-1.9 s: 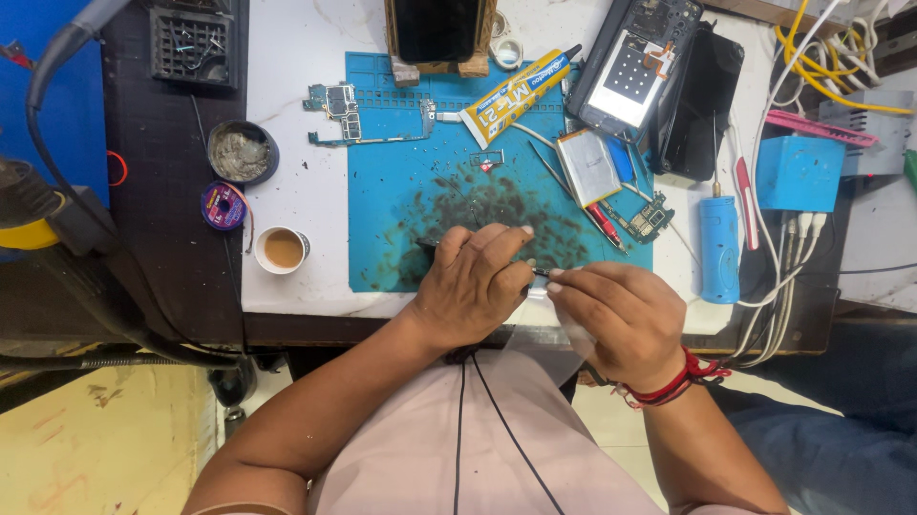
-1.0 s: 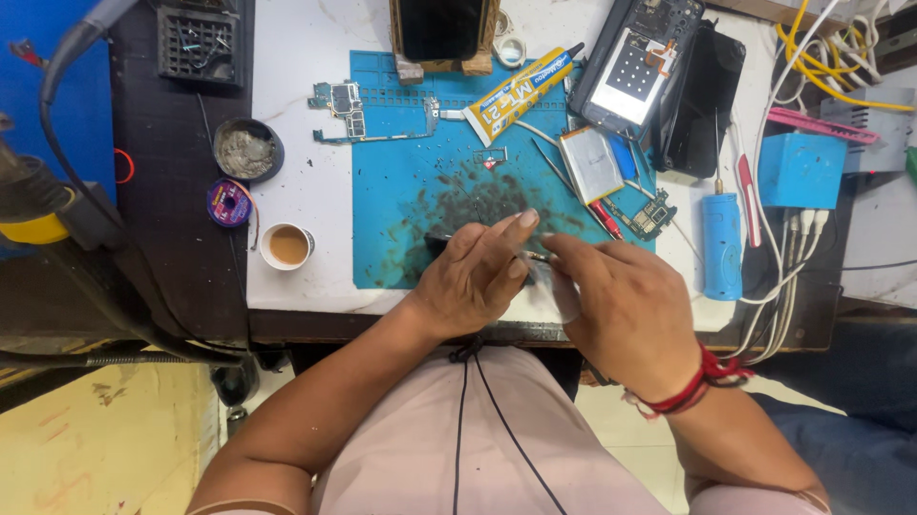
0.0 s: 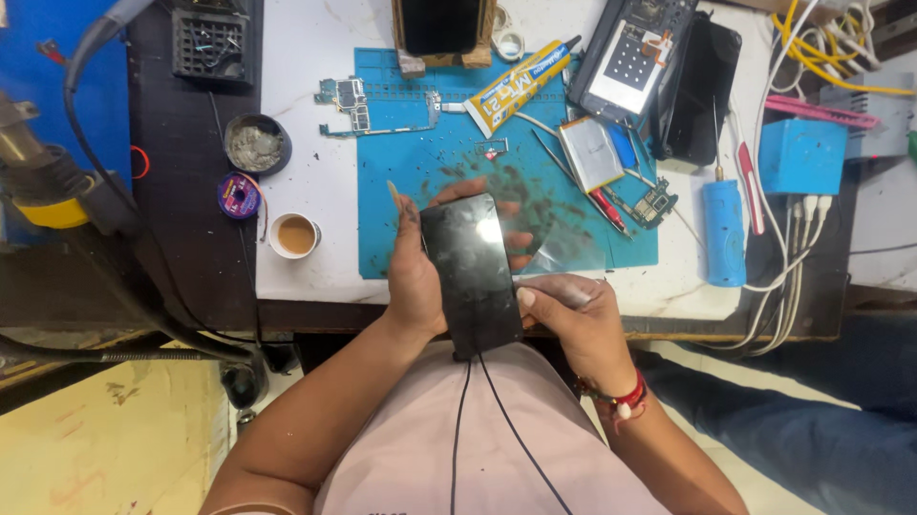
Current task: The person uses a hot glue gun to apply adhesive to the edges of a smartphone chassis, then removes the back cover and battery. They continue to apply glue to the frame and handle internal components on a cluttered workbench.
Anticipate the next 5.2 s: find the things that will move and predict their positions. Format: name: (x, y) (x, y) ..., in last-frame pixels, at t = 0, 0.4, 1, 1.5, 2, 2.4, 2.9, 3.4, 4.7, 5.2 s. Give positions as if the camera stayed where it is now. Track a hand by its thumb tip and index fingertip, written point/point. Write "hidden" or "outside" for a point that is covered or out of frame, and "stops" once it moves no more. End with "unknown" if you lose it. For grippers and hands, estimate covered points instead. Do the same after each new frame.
smartphone chassis frame: (470, 276) (491, 311) (487, 312) (477, 289) (475, 294) (467, 275) (475, 255) (465, 226) (462, 239) (509, 234)
phone display panel, black with silver back: (470, 276) (490, 311) (487, 313) (477, 292) (475, 295) (466, 277) (476, 256) (465, 227) (474, 244) (513, 238)
thin clear plastic sheet: (562, 269) (555, 278) (546, 292) (538, 302) (534, 332) (524, 335) (512, 326) (519, 331) hidden (603, 249)
left hand: (395, 199)/(475, 178) (433, 229)/(512, 230) (430, 229)/(504, 230) (416, 211)/(488, 206) (417, 211)/(486, 205) (396, 200)/(465, 185) (396, 190)/(460, 164) (375, 207)/(421, 145) (459, 289)/(435, 179) (538, 304)/(510, 157)
right hand: (530, 297)/(517, 289) (535, 287)/(526, 293) (529, 292)/(520, 300) (533, 326)/(529, 330) (528, 345)/(530, 355) (523, 352)/(522, 359) (490, 358)/(490, 364) (517, 306)/(499, 315) (561, 291)/(574, 206) (497, 329)/(504, 245)

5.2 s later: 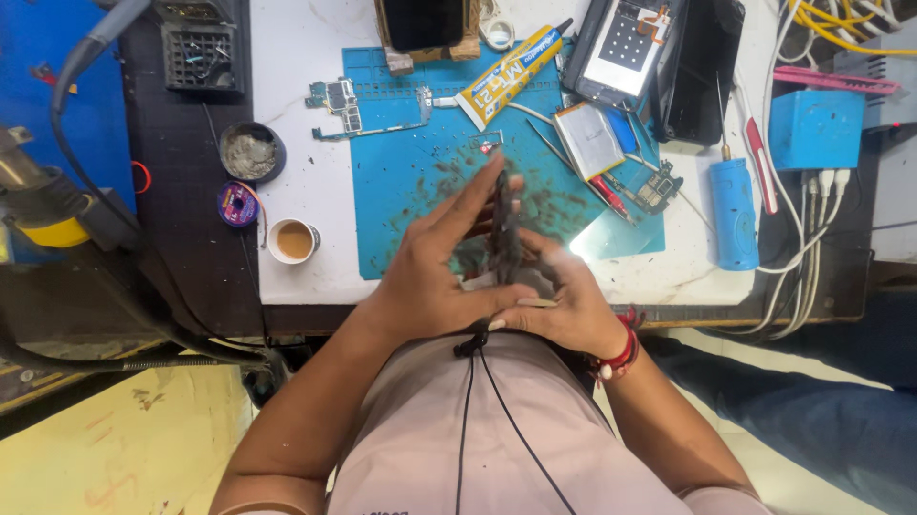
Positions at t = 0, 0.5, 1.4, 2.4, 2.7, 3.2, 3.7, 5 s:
smartphone chassis frame: (503, 229) (514, 222) (456, 184) (497, 225) (496, 225) (496, 223) (493, 225) (516, 214)
phone display panel, black with silver back: (510, 232) (538, 222) (667, 200) (642, 47) stops
slim blue cutter knife: (623, 130) (623, 130) (623, 130) (623, 130) (623, 130) (622, 127) (621, 125) (526, 265)
left hand: (533, 299)/(496, 152) (551, 269)/(526, 118) (496, 242)/(454, 104) (487, 268)/(434, 177) (486, 269)/(437, 175) (484, 269)/(431, 172) (483, 274)/(426, 169) (493, 257)/(498, 244)
right hand: (498, 325)/(502, 239) (537, 315)/(542, 226) (724, 270)/(738, 188) (834, 66)/(839, 45) (818, 66)/(828, 44) (625, 138)/(631, 131) (627, 136)/(634, 126) (540, 277)/(525, 262)

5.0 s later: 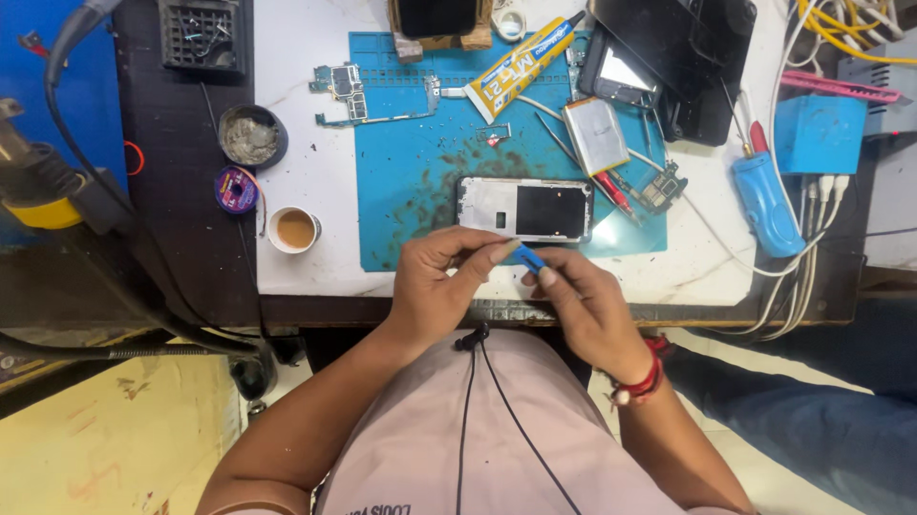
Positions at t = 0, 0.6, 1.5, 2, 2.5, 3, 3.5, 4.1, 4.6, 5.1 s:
phone display panel, black with silver back: (656, 42) (656, 41) (648, 48) (642, 59) stops
slim blue cutter knife: (533, 262) (677, 70) (745, 1) (504, 252) (513, 207) (499, 204) (495, 202) (495, 201) (497, 211) (498, 221)
left hand: (502, 253)/(507, 240) (447, 224)/(452, 235) (461, 224)/(454, 232) (480, 246)/(482, 229) (470, 245)/(438, 202) (474, 250)/(447, 189) stops
right hand: (547, 274)/(532, 259) (636, 97)/(673, 61) (725, 10)/(728, 10) (502, 262)/(492, 246) (511, 212)/(503, 194) (474, 197)/(475, 180) (472, 194)/(476, 182) (469, 185)/(470, 172) (470, 198)/(467, 186) (473, 221)/(468, 211)

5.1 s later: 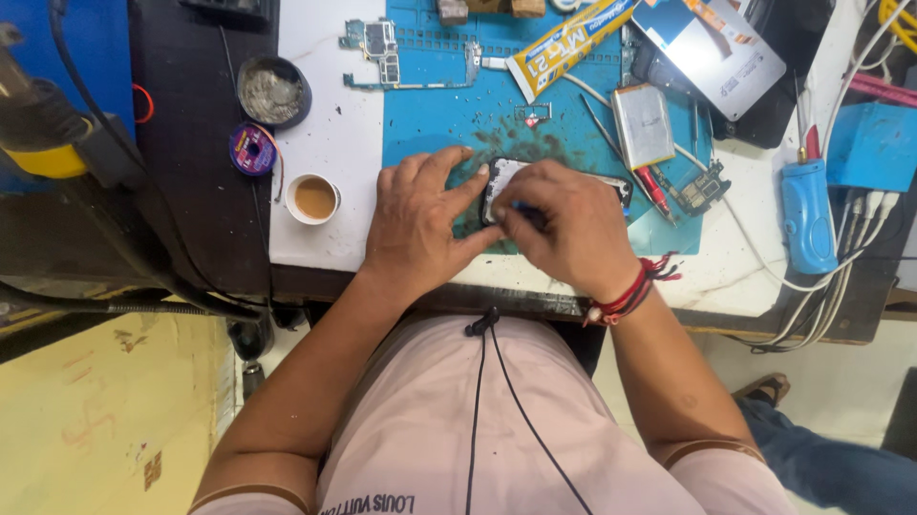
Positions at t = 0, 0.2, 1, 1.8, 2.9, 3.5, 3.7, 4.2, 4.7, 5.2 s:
slim blue cutter knife: (539, 213) (542, 193) (564, 192) (556, 203) (579, 220) (530, 250) (550, 223) (557, 189) (557, 195) (564, 219)
left hand: (497, 239)/(485, 175) (503, 239)/(484, 174) (496, 237)/(485, 174) (499, 238)/(484, 176) (491, 242)/(485, 179) (496, 244)/(490, 237) (487, 227)/(468, 233) (507, 235)/(485, 171) stops
right hand: (506, 208)/(503, 198) (511, 174)/(514, 161) (513, 199)/(497, 166) (510, 186)/(511, 175) (507, 231)/(487, 208) (514, 255)/(513, 235) (521, 216)/(518, 201) (507, 167)/(510, 156) (503, 187)/(501, 171) (498, 214)/(496, 201)

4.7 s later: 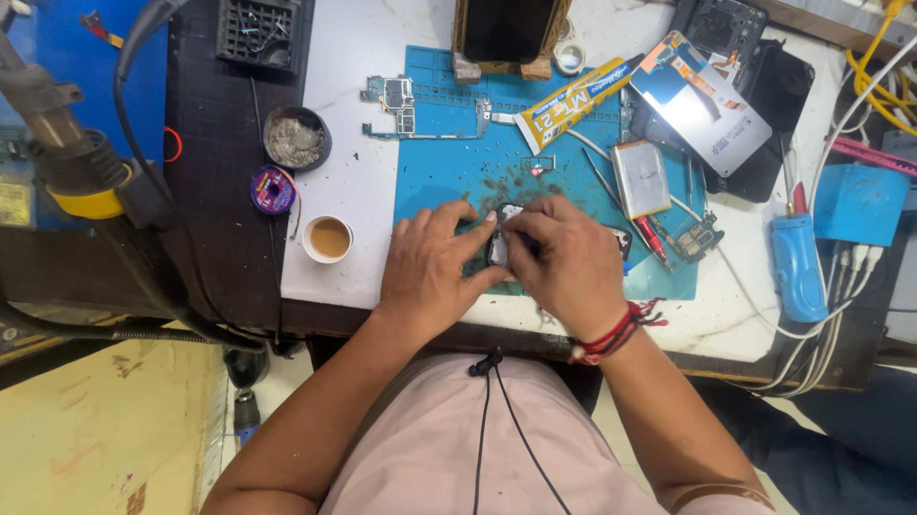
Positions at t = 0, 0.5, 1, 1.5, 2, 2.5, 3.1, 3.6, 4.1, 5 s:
slim blue cutter knife: (562, 248) (568, 269) (560, 264) (562, 264) (565, 270) (566, 255) (576, 265) (577, 267) (582, 229) (571, 292)
left hand: (503, 279)/(493, 221) (495, 279)/(497, 222) (497, 280)/(495, 226) (495, 280)/(495, 223) (495, 280)/(497, 224) (504, 280)/(494, 223) (499, 280)/(493, 225) (496, 283)/(495, 224) (507, 285)/(494, 226) (509, 275)/(483, 284)
right hand: (511, 237)/(509, 223) (505, 263)/(503, 250) (507, 244)/(509, 234) (506, 251)/(507, 240) (507, 255)/(507, 243) (516, 241)/(514, 228) (513, 259)/(503, 244) (514, 273)/(497, 261) (514, 277)/(505, 269) (553, 296)/(560, 274)

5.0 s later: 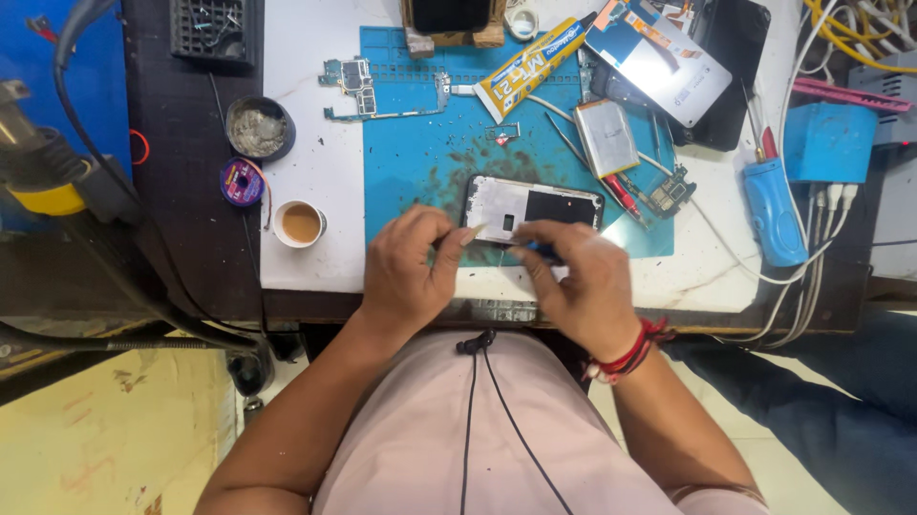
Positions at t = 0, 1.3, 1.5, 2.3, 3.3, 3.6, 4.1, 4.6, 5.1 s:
smartphone chassis frame: (533, 213) (476, 160) (465, 159) (484, 170) (429, 121) (428, 121) (430, 119) (445, 128) (451, 148)
slim blue cutter knife: (543, 248) (664, 157) stops
light blue glue tool with metal tip: (774, 212) (593, 313) (561, 306) (564, 300) (530, 317) (527, 315) (522, 309) (512, 297) (506, 293)
left hand: (477, 234)/(453, 246) (477, 152)/(507, 130) (401, 131)/(487, 117) (381, 133)/(506, 127) (301, 167)/(447, 66) (305, 172)/(447, 65) (314, 174)/(451, 68) (357, 151)/(470, 77) (388, 157)/(477, 91)
right hand: (522, 250)/(526, 226) (595, 309)/(589, 275) (547, 323)/(574, 281) (551, 315)/(569, 278) (517, 338)/(536, 301) (514, 337)/(532, 299) (510, 330)/(527, 294) (502, 322)/(518, 282) (496, 319)/(509, 275)

